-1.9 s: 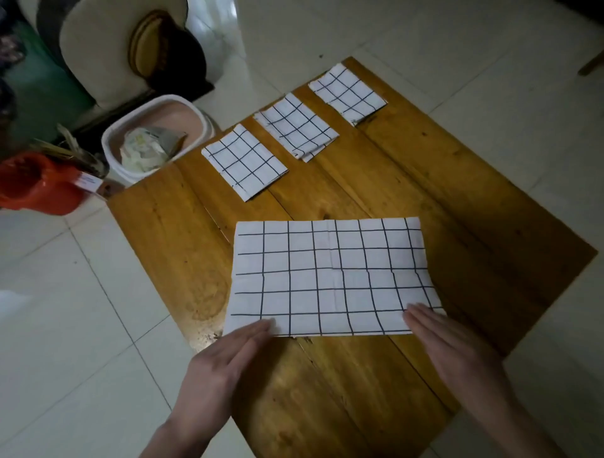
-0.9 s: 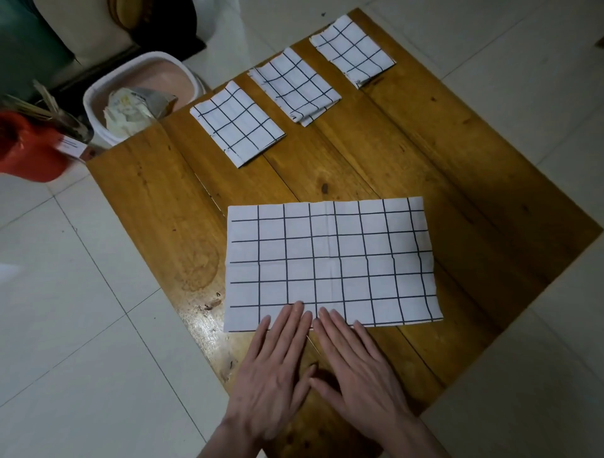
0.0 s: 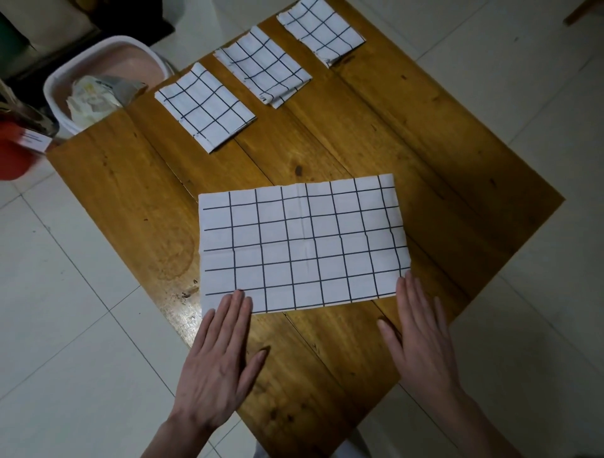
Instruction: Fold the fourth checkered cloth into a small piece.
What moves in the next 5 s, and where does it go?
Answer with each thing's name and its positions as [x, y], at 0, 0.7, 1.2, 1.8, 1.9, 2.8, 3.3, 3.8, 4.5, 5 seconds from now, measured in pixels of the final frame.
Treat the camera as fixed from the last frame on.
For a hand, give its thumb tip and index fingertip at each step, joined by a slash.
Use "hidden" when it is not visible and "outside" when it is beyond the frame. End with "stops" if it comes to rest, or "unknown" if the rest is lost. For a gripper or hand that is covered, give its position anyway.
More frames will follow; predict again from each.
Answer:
white checkered cloth: [303, 246] [302, 245] [307, 250] [324, 253] [319, 252] [271, 262] [268, 257] [274, 258] [279, 248] [276, 251]
left hand: [263, 347]/[247, 300] [324, 329]/[314, 286] [329, 323]/[311, 282] [343, 300]/[325, 260] [333, 301]/[315, 261] [233, 323]/[220, 274] [264, 321]/[255, 286] [263, 330]/[257, 296] [271, 318]/[261, 278] [274, 338]/[253, 293]
right hand: [382, 316]/[401, 279] [388, 276]/[414, 265] [405, 275]/[408, 267] [393, 273]/[394, 273] [384, 286]/[378, 262] [249, 305]/[247, 280] [278, 264]/[271, 245] [300, 262]/[293, 236] [293, 290]/[294, 259] [271, 342]/[273, 291]

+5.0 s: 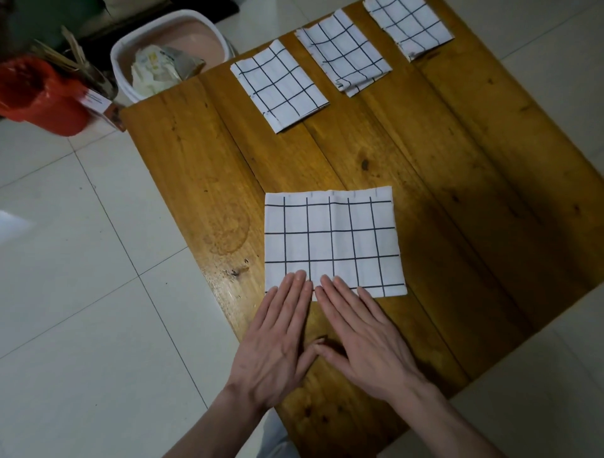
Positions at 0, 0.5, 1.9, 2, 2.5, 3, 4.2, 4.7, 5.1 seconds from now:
white checkered cloth: [333, 244] [332, 244] [330, 250] [332, 251] [365, 249] [356, 252] [333, 241] [332, 251] [332, 260]
left hand: [320, 334]/[303, 283] [305, 338]/[284, 285] [366, 329]/[343, 285] [366, 331]/[343, 285] [392, 331]/[372, 285] [339, 321]/[318, 279] [326, 320]/[319, 284] [306, 319]/[299, 278] [302, 286]/[284, 247]
right hand: [316, 338]/[324, 285] [368, 324]/[387, 276] [382, 273]/[403, 266] [381, 274]/[406, 262] [409, 283]/[414, 270] [382, 288]/[389, 258] [318, 282]/[324, 246] [360, 266]/[351, 241] [335, 297]/[347, 273]

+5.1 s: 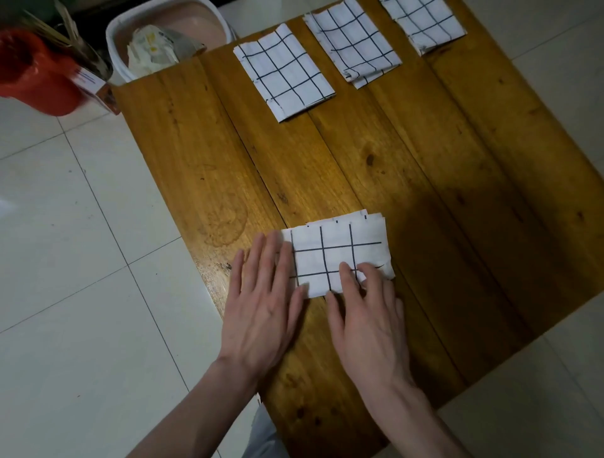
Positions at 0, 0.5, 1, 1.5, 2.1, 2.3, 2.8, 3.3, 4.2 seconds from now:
white checkered cloth: [332, 257] [330, 253] [330, 255] [328, 254] [329, 253] [336, 272] [329, 290] [315, 295] [480, 370]
left hand: [300, 283]/[283, 241] [313, 339]/[303, 290] [312, 336]/[301, 291] [310, 338]/[292, 289] [298, 324]/[288, 283] [288, 319]/[285, 282] [306, 289]/[299, 268] [315, 308]/[290, 273] [304, 328]/[325, 300]
right hand: [334, 296]/[347, 271] [311, 337]/[313, 290] [326, 334]/[332, 288] [366, 319]/[381, 274] [373, 295]/[378, 273] [363, 272]/[372, 241] [338, 280]/[355, 264] [336, 291]/[331, 280] [567, 301]/[545, 292]

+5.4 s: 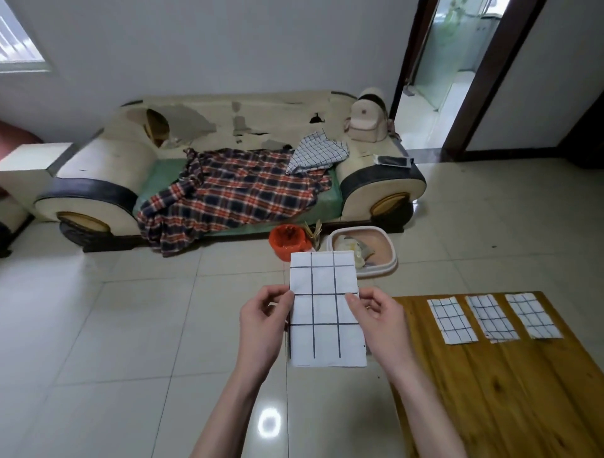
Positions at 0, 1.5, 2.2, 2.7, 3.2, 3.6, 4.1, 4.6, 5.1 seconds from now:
white checkered cloth: [326, 309] [347, 150] [392, 135] [446, 152] [518, 183] [546, 226] [512, 270] [445, 297] [405, 320]
left hand: [288, 294]/[293, 294] [333, 131]/[335, 132] [386, 117]/[388, 116] [443, 134]/[447, 133] [512, 163]/[525, 161] [555, 205]/[568, 201] [533, 255]/[548, 260] [467, 289]/[474, 294] [426, 314]/[431, 322]
right hand: [347, 296]/[348, 299] [362, 141]/[362, 141] [405, 128]/[403, 130] [461, 146]/[456, 148] [536, 180]/[531, 179] [566, 228]/[559, 226] [521, 260]/[523, 265] [446, 288]/[446, 286] [402, 310]/[403, 312]

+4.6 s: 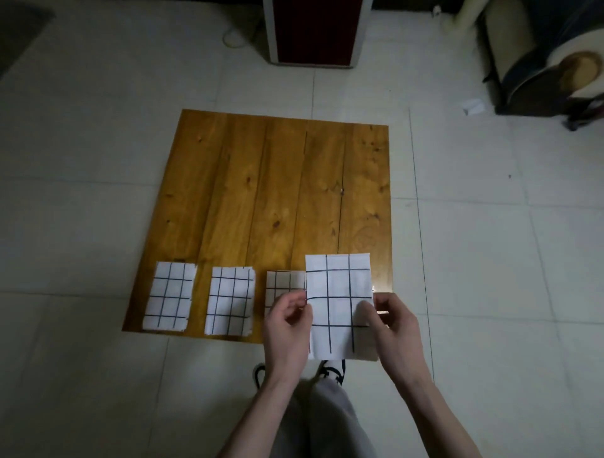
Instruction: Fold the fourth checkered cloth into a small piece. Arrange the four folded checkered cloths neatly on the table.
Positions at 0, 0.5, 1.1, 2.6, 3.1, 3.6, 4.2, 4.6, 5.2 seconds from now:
white checkered cloth: [341, 306] [362, 307] [362, 312] [370, 311] stops
left hand: [310, 308]/[308, 294] [338, 305]/[338, 292] [345, 308]/[343, 298] [53, 305]/[49, 250] outside [7, 291]/[21, 255] [139, 301]/[144, 280] [160, 304]/[170, 288] [151, 302]/[161, 288]
right hand: [366, 303]/[365, 307] [379, 314]/[379, 309] [377, 315]/[379, 314] [145, 295]/[203, 212] outside/[40, 232] [32, 295]/[92, 250] [150, 308]/[168, 278] [167, 314]/[180, 286] [159, 313]/[172, 285]

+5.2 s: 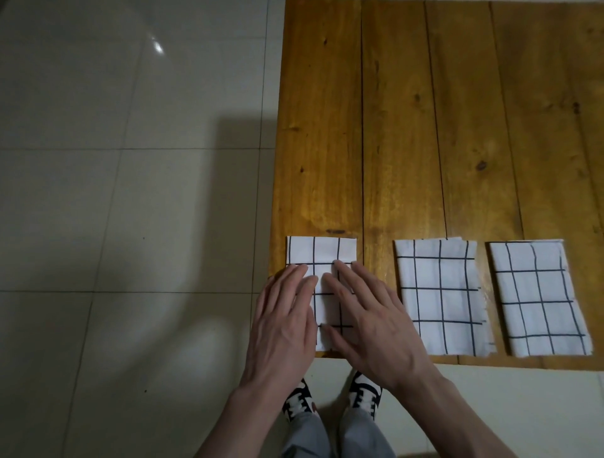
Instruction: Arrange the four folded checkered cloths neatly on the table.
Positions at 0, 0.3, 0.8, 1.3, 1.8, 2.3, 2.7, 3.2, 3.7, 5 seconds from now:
white checkered cloth: [443, 296] [443, 296] [443, 296] [432, 297] [408, 294] [414, 294] stops
white checkered cloth: [538, 297] [538, 297] [538, 297] [538, 297] [538, 297] [538, 297] [538, 297] [540, 298] [520, 296] [536, 294]
left hand: [305, 304]/[312, 279] [306, 309]/[313, 280] [386, 302]/[386, 271] [430, 331]/[423, 296] [401, 324]/[398, 291] [421, 323]/[419, 286] [509, 321]/[500, 287] [537, 315]/[517, 281] [512, 316]/[491, 279] outside/[599, 276]
right hand: [326, 322]/[332, 272] [327, 323]/[331, 274] [422, 312]/[428, 261] [452, 336]/[446, 288] [427, 329]/[423, 284] [458, 325]/[457, 274] [541, 329]/[537, 279] [554, 323]/[540, 283] [525, 320]/[513, 282] outside

